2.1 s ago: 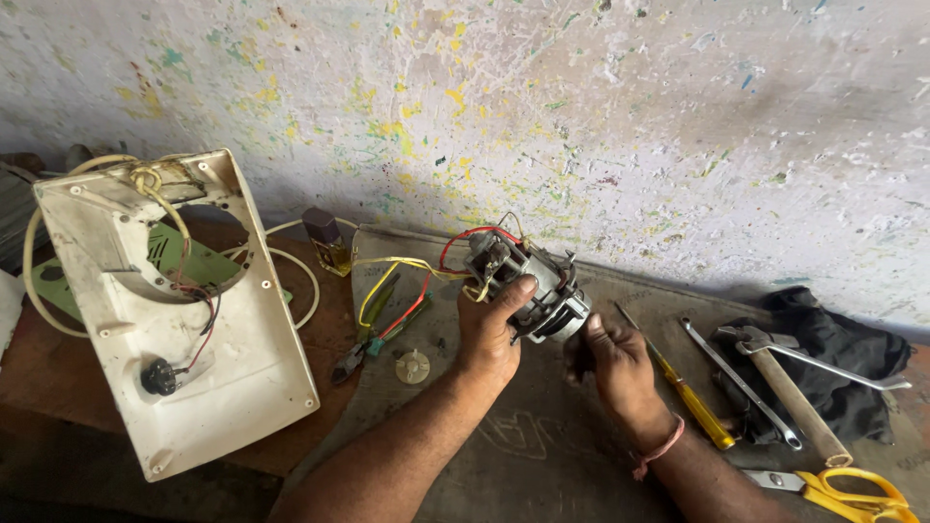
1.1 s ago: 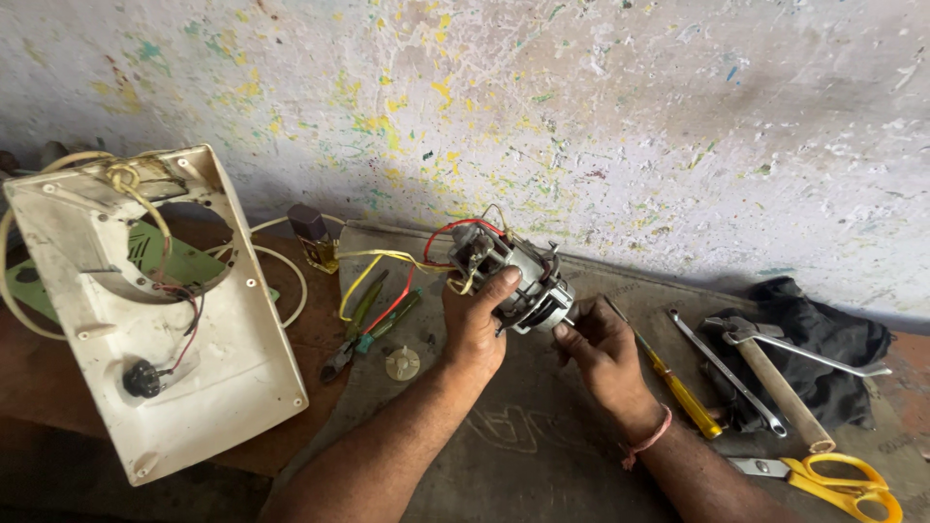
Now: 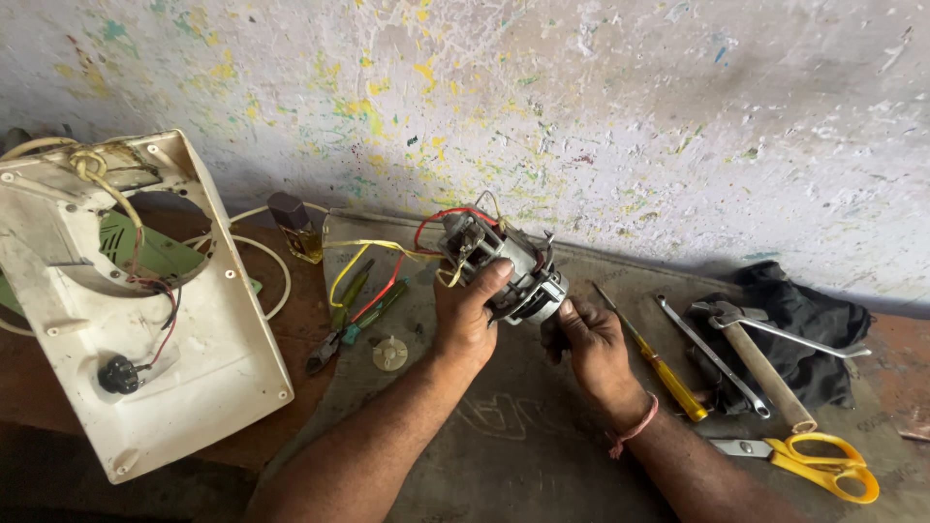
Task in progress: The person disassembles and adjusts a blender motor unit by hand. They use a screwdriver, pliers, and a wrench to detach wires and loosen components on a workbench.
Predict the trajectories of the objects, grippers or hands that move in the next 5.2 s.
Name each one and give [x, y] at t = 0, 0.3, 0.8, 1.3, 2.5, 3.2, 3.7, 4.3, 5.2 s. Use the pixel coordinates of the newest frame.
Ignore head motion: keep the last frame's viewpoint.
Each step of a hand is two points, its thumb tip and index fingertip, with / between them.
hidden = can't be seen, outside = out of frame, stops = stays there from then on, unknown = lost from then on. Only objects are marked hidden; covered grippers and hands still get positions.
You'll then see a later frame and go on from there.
grey blender motor with wires: [504, 270] [503, 270] [503, 269] [529, 277] [546, 283] [548, 286] [541, 285] [535, 278] [541, 304]
left hand: [501, 268]/[490, 244] [497, 267]/[487, 241] [503, 266]/[493, 242] [569, 311]/[545, 271] [570, 319]/[530, 264] [576, 317]/[537, 260] [577, 318]/[537, 258] [564, 311]/[525, 242] [561, 350]/[521, 230]
right hand: [566, 303]/[548, 327] [552, 311]/[553, 316] [586, 292]/[557, 323] [565, 330]/[586, 300] [560, 317]/[572, 307] [573, 301]/[587, 290] [566, 294]/[570, 282] [560, 296]/[564, 270] [618, 309]/[608, 277]

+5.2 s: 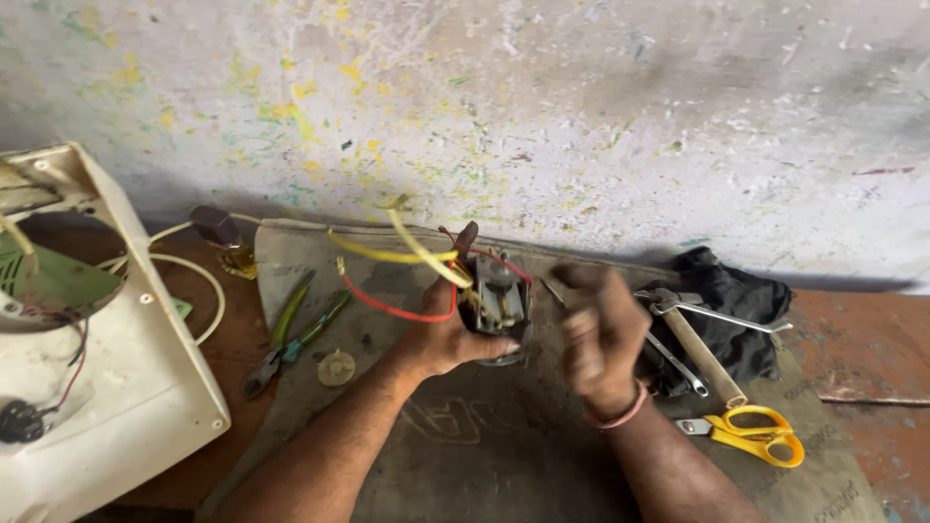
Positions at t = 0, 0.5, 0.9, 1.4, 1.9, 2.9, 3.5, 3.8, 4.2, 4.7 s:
grey blender motor with wires: [496, 302] [509, 317] [513, 320] [522, 327] [530, 334] [542, 344] [556, 339] [556, 338] [556, 337] [550, 332]
left hand: [517, 347]/[472, 228] [511, 374]/[502, 244] [511, 379]/[503, 250] [518, 388]/[519, 259] [518, 397]/[528, 266] [520, 399]/[544, 282] [540, 377]/[546, 283] [543, 362]/[556, 304] [527, 347]/[557, 307] [530, 340]/[548, 304]
right hand: [569, 304]/[558, 272] [554, 305]/[541, 269] [559, 304]/[543, 271] [564, 301]/[544, 293] [565, 302]/[560, 305] [557, 320]/[547, 294] [583, 330]/[569, 287] [619, 306]/[590, 277] [592, 340]/[572, 293] [578, 340]/[575, 306]

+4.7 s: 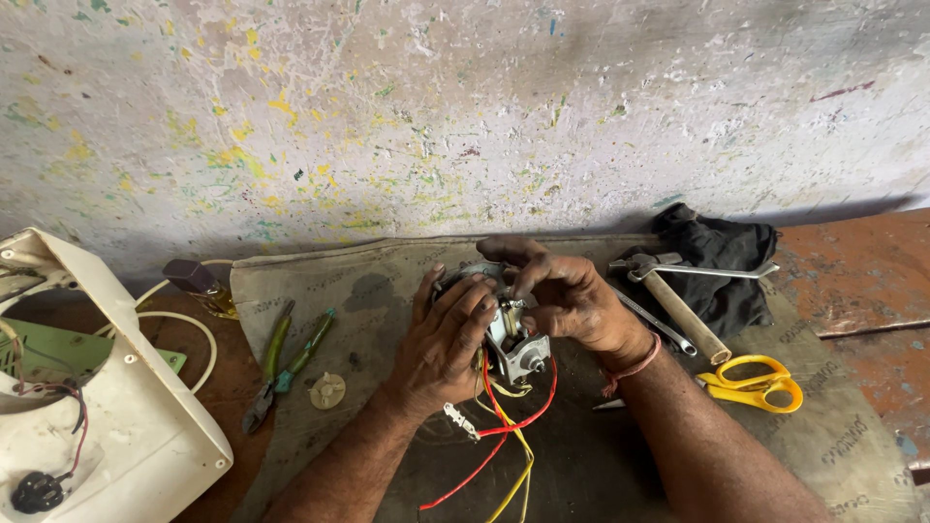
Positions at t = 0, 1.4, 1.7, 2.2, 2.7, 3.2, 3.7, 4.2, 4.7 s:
grey blender motor with wires: [506, 325] [507, 324] [487, 304] [468, 304] [475, 298] [429, 290] [391, 277] [401, 278] [402, 278]
left hand: [498, 334]/[494, 299] [521, 357]/[481, 281] [504, 343]/[436, 253] [496, 348]/[450, 252] [492, 342]/[442, 246] [421, 299]/[421, 252] [361, 266]/[375, 253] [366, 272]/[382, 254] [369, 272]/[385, 252]
right hand: [529, 329]/[521, 296] [525, 313]/[503, 290] [562, 281]/[521, 228] [488, 321]/[487, 302] [538, 256]/[509, 245] [470, 358]/[481, 244] [465, 312]/[472, 281] [468, 295]/[478, 291] [460, 300]/[470, 289]

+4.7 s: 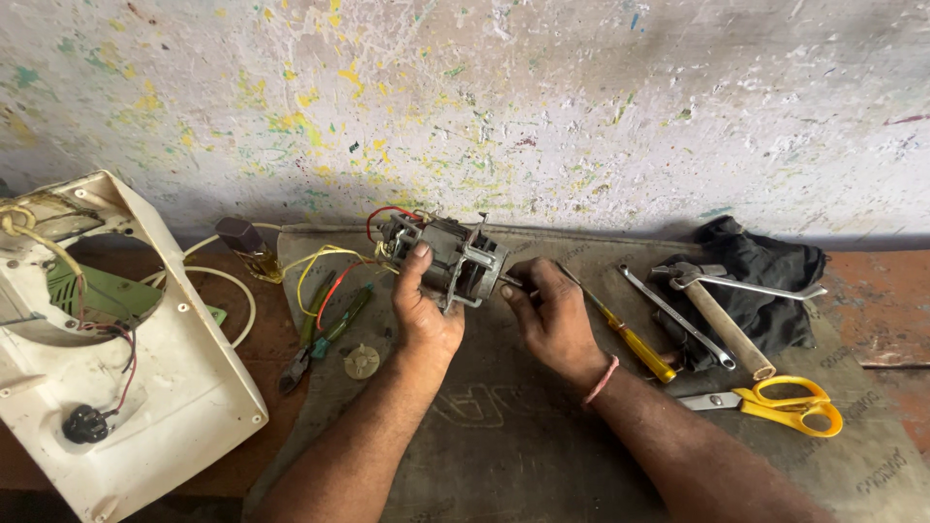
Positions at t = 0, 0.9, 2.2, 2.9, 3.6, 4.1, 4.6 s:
grey blender motor with wires: [449, 260] [479, 274] [506, 281] [500, 281] [507, 285] stops
silver ring wrench: [676, 317] [676, 317] [676, 317] [646, 312] [577, 213] [605, 194] [677, 250]
left hand: [418, 250]/[431, 233] [460, 257]/[469, 258] [522, 327]/[513, 241] [504, 317]/[500, 245] [523, 300]/[510, 257] [510, 271]/[507, 272] [522, 316]/[507, 257]
right hand: [506, 287]/[515, 278] [536, 273]/[533, 294] [593, 252]/[611, 271] [655, 301]/[656, 296] [606, 183]/[602, 193] [597, 210]/[647, 178] [589, 247]/[581, 246]

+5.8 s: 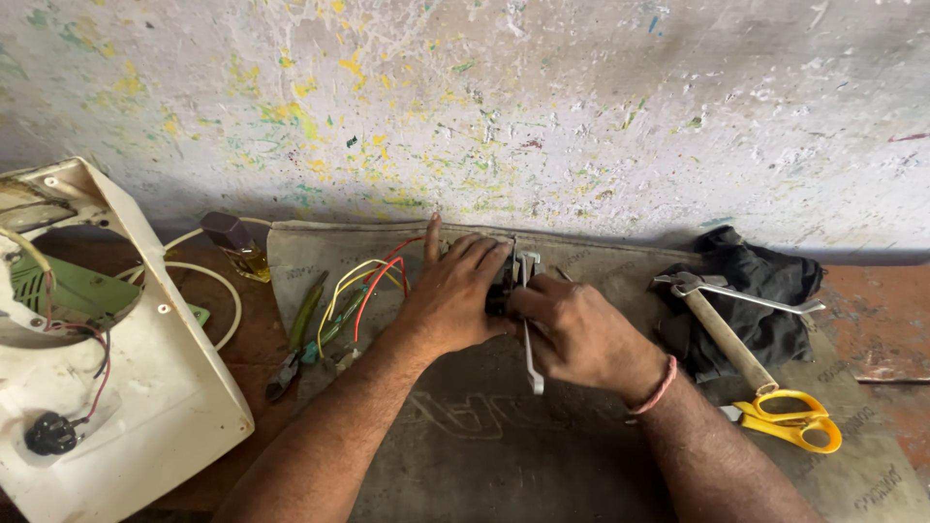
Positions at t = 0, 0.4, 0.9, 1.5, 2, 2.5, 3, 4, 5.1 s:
grey blender motor with wires: [503, 280] [503, 281] [501, 282] [496, 259] stops
silver ring wrench: [527, 327] [522, 318] [527, 317] [617, 283] [535, 342] [532, 347] [527, 345] [524, 346] [734, 286]
left hand: [514, 333]/[502, 244] [514, 328]/[501, 244] [512, 321]/[500, 246] [499, 289]/[480, 226] [483, 304]/[475, 218] [484, 294]/[474, 218] [492, 291]/[474, 218] [488, 284]/[476, 219] [495, 291]/[477, 221]
right hand: [522, 331]/[517, 316] [523, 317]/[520, 296] [523, 313]/[524, 298] [579, 299]/[586, 306] [524, 346]/[532, 333] [521, 362]/[533, 349] [505, 371]/[526, 349] [502, 358]/[521, 349] [727, 290]/[762, 285]

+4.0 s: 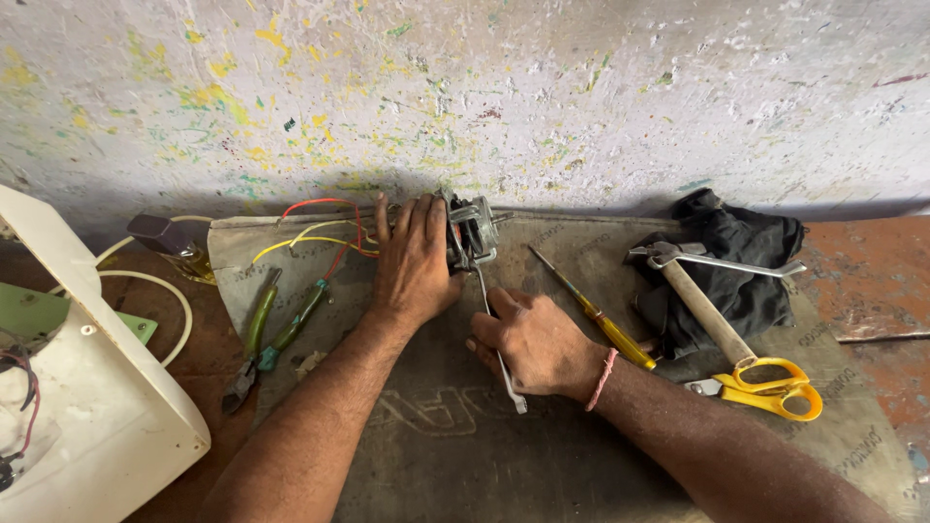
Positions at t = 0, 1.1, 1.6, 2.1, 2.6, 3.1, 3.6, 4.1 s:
grey blender motor with wires: [458, 235] [459, 237] [499, 253] stops
silver ring wrench: [496, 336] [718, 252] [732, 257] stops
left hand: [459, 269]/[438, 200] [467, 276]/[440, 202] [496, 296]/[483, 227] [495, 297]/[485, 227] [498, 288]/[484, 224] [495, 294]/[485, 224] [495, 297]/[487, 233] [490, 292]/[490, 232]
right hand: [475, 349]/[494, 338] [711, 256]/[748, 248] [551, 252]/[555, 239] [561, 231]/[570, 275] [548, 257]/[550, 241] [550, 253]/[557, 253] [555, 237]/[569, 274] [551, 253]/[560, 243]

